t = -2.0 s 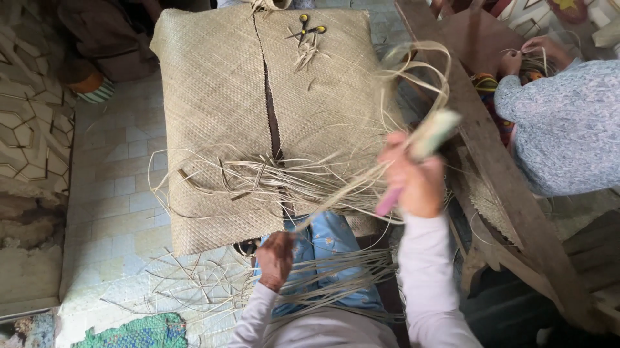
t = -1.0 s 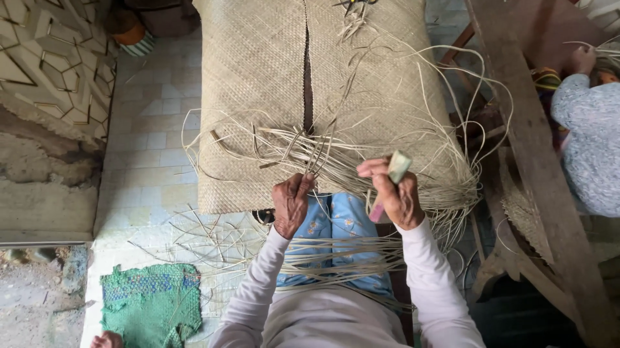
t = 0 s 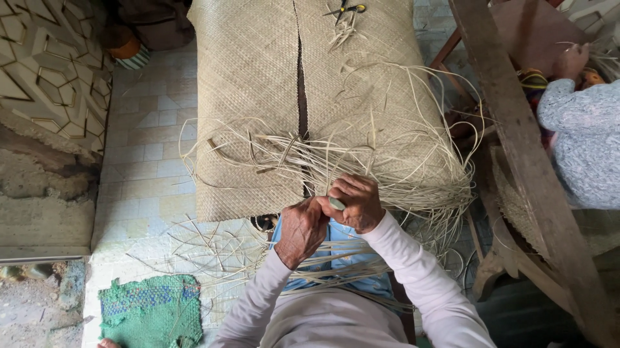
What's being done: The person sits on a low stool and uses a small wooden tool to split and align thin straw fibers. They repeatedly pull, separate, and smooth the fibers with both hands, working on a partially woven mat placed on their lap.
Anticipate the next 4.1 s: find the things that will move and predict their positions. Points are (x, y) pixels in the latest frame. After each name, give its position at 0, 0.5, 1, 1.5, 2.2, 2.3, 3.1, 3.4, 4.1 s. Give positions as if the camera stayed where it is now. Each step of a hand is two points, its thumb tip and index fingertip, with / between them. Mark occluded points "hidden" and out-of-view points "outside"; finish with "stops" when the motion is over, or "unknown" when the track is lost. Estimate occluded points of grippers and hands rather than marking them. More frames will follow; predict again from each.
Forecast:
flat wooden tool with green and pink ends: (337, 205) (350, 172) (393, 136) (484, 133) (299, 218) (299, 221) (292, 196) (334, 155) (397, 137)
small bunch of thin straw strands: (326, 174) (332, 192) (335, 182) (293, 197) (299, 227) (302, 229) (295, 222) (311, 205) (292, 226)
left hand: (328, 212)/(324, 217) (330, 202)/(327, 211) (308, 235)/(308, 245) (270, 233)/(278, 243) (298, 225)/(290, 245) (298, 230)/(289, 248) (298, 226)/(296, 239) (297, 240)/(298, 256) (271, 253)/(273, 264)
right hand: (319, 201)/(335, 203) (329, 171)/(341, 174) (382, 123)/(391, 139) (473, 111)/(492, 135) (284, 228)/(302, 221) (286, 231)/(305, 222) (280, 199)/(301, 204) (316, 153)/(337, 160) (387, 117)/(385, 124)

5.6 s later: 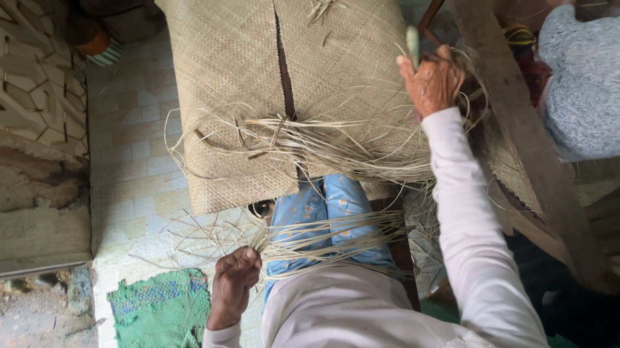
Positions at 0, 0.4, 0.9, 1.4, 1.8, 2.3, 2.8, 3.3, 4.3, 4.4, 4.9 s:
flat wooden tool with green and pink ends: (415, 66) (296, 230) (289, 223) (386, 86) (288, 194) (252, 198) (340, 119) (271, 190) (411, 89) (444, 74) (348, 206)
small bunch of thin straw strands: (271, 227) (310, 167) (327, 171) (318, 191) (279, 223) (260, 225) (217, 221) (280, 209) (341, 130) (352, 126) (271, 178)
left hand: (253, 251)/(259, 268) (274, 238)/(271, 241) (278, 234)/(275, 246) (264, 278)/(267, 294) (267, 244)/(254, 264) (260, 241)/(247, 267) (143, 258)/(131, 277) (279, 210)/(281, 222) (263, 220)/(266, 230) (267, 218)/(268, 230) (271, 204)/(277, 215)
right hand: (395, 59)/(412, 73) (280, 238)/(280, 224) (277, 234)/(289, 220) (373, 73)/(380, 97) (302, 198)/(276, 187) (248, 196)/(235, 190) (324, 106)/(336, 118) (264, 200)/(285, 199) (448, 30)/(440, 36) (473, 31)/(475, 32) (341, 210)/(351, 219)

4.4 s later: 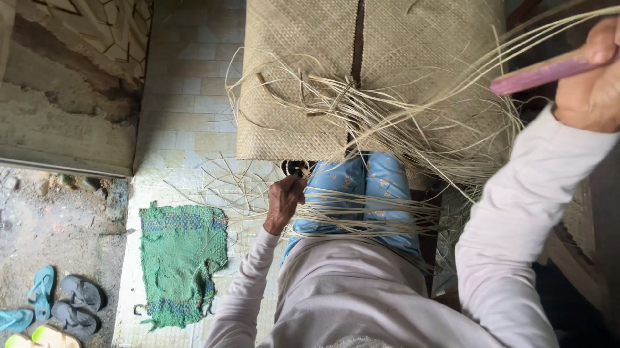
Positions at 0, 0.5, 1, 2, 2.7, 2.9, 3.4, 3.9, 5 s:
flat wooden tool with green and pink ends: (557, 68) (390, 189) (376, 178) (383, 171) (377, 181) (381, 180) (384, 179) (357, 179) (540, 151)
small bunch of thin straw strands: (426, 104) (321, 140) (359, 166) (357, 175) (353, 175) (352, 176) (355, 176) (348, 188) (364, 191)
left hand: (304, 180)/(302, 192) (315, 166)/(317, 179) (351, 183)/(350, 196) (346, 186)/(346, 196) (350, 186)/(349, 193) (349, 188)/(348, 195) (347, 189)/(345, 195) (349, 194)/(349, 201) (305, 206)/(305, 208)
right hand: outside (381, 191)/(389, 203) (354, 169)/(349, 170) (368, 160)/(371, 163) (364, 166)/(371, 172) (366, 166)/(375, 175) (368, 166)/(377, 178) (338, 178)/(356, 185) (538, 126)/(526, 157)

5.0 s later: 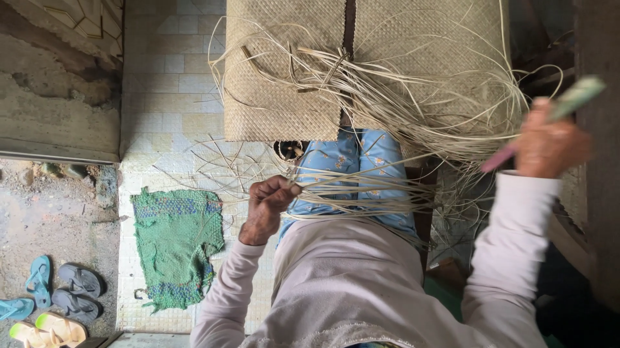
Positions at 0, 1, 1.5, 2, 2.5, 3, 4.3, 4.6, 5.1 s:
flat wooden tool with green and pink ends: (542, 124) (318, 164) (404, 102) (539, 77) (319, 169) (315, 164) (346, 169) (339, 165) (411, 128)
small bunch of thin straw strands: (358, 172) (309, 180) (347, 161) (325, 165) (310, 186) (307, 179) (273, 154) (316, 164) (334, 142)
left hand: (298, 189)/(297, 192) (317, 186)/(313, 195) (317, 197)/(315, 207) (290, 192)/(283, 203) (311, 193)/(308, 197) (311, 187)/(309, 199) (331, 175)/(333, 171) (326, 172)/(327, 171) (261, 157)/(271, 158)
right hand: (542, 96)/(528, 131) (302, 169)/(323, 172) (391, 85)/(409, 106) (513, 75)/(540, 70) (306, 175)/(326, 182) (302, 167)/(319, 174) (337, 142)/(350, 158) (315, 144)/(344, 165) (403, 110)/(415, 130)

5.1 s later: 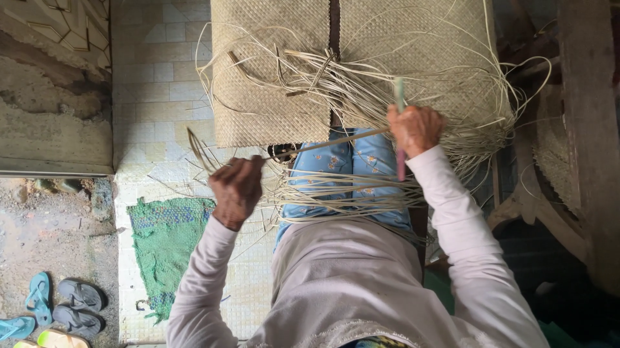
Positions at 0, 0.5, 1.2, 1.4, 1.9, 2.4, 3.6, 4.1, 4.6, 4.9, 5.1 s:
flat wooden tool with green and pink ends: (400, 126) (421, 119) (301, 173) (313, 159) (391, 115) (349, 151) (359, 154) (330, 165) (403, 119) (512, 96) (456, 110)
small bunch of thin straw strands: (325, 144) (297, 170) (292, 186) (299, 178) (295, 157) (336, 157) (334, 162) (323, 173) (342, 162) (330, 165) (322, 172)
left hand: (253, 163)/(262, 163) (263, 181)/(273, 182) (293, 191)/(293, 202) (292, 193)/(293, 201) (205, 187)/(215, 194) (336, 166)/(339, 158) (327, 173)/(326, 185) (323, 177)/(324, 187) (314, 186)/(312, 198) (286, 200)/(289, 201) (299, 197)/(296, 205)
right hand: (390, 108)/(404, 127) (413, 96)/(423, 110) (283, 170)/(305, 179) (292, 147)/(316, 166) (375, 99)/(391, 121) (326, 136)/(360, 153) (337, 145)/(354, 148) (311, 159)/(334, 168) (391, 101)/(408, 123) (510, 68)/(518, 97) (443, 92)/(442, 104)

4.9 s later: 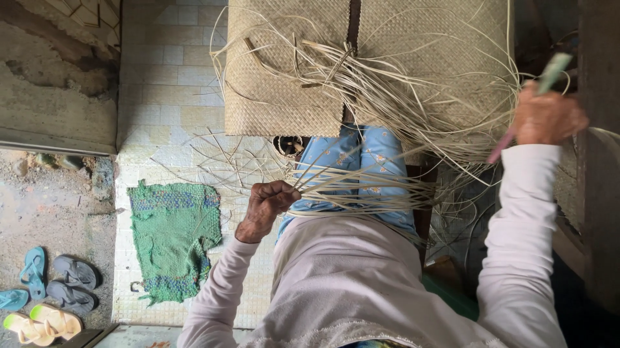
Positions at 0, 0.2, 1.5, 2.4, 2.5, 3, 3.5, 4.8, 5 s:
flat wooden tool with green and pink ends: (529, 106) (474, 117) (548, 81) (331, 171) (344, 160) (546, 72) (347, 196) (329, 184) (323, 182)
small bunch of thin straw strands: (339, 162) (332, 170) (364, 168) (322, 187) (328, 180) (406, 145) (337, 190) (330, 190) (320, 193)
left hand: (294, 195)/(297, 196) (307, 193)/(304, 201) (291, 207)/(293, 208) (319, 195)/(317, 203) (320, 198)/(318, 206) (296, 205)/(302, 208) (325, 193)/(325, 199) (318, 204)/(313, 216) (315, 203)/(314, 214)
right hand: (531, 77)/(535, 108) (463, 98)/(461, 110) (543, 53)/(543, 87) (315, 162)/(334, 180) (327, 148)/(347, 164) (541, 44)/(547, 79) (324, 196)/(323, 186) (312, 189)/(327, 191) (307, 184)/(331, 192)

